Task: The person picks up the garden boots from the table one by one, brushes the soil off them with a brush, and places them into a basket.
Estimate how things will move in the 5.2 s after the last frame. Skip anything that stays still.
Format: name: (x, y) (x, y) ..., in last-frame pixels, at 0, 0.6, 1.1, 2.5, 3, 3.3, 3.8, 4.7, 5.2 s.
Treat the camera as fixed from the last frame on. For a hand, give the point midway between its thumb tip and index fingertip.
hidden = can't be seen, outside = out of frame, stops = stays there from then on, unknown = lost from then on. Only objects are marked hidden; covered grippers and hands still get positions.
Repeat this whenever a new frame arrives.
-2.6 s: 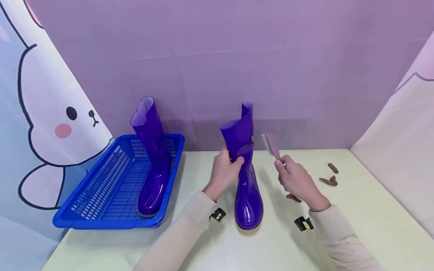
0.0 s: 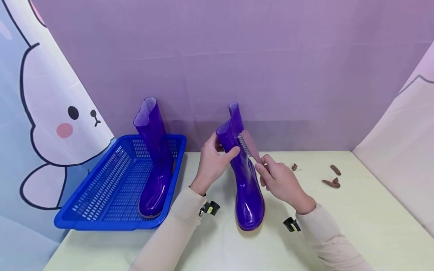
pink cleaning brush: (254, 151) (261, 152) (265, 157) (263, 153) (265, 154) (263, 148) (262, 150) (263, 152) (269, 147)
right hand: (256, 168) (262, 169) (267, 171) (265, 169) (267, 168) (264, 163) (263, 166) (267, 168) (270, 161)

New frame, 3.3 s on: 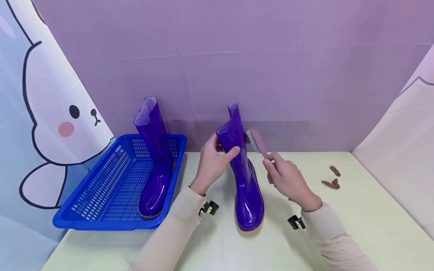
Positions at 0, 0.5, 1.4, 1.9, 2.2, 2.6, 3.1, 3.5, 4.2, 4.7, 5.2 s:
pink cleaning brush: (262, 148) (261, 150) (263, 152) (268, 147) (263, 147) (264, 148) (268, 148) (269, 154) (267, 153) (283, 161) (294, 153)
curved brown soil clump: (247, 139) (247, 140) (247, 139) (248, 138) (250, 139) (251, 139) (252, 141) (250, 146) (249, 145) (267, 164) (290, 172)
right hand: (263, 164) (263, 166) (266, 168) (269, 161) (265, 159) (265, 160) (269, 160) (276, 161) (271, 169) (289, 174) (295, 166)

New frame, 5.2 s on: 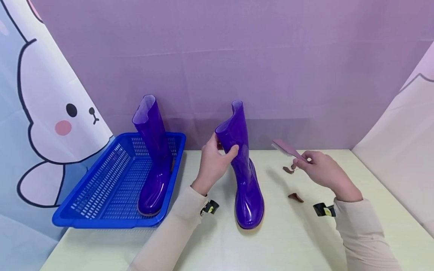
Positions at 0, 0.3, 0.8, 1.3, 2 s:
purple rubber boot: (244, 172) (247, 172) (253, 174) (251, 173) hidden
left hand: (233, 140) (235, 145) (249, 165) (249, 167) unknown

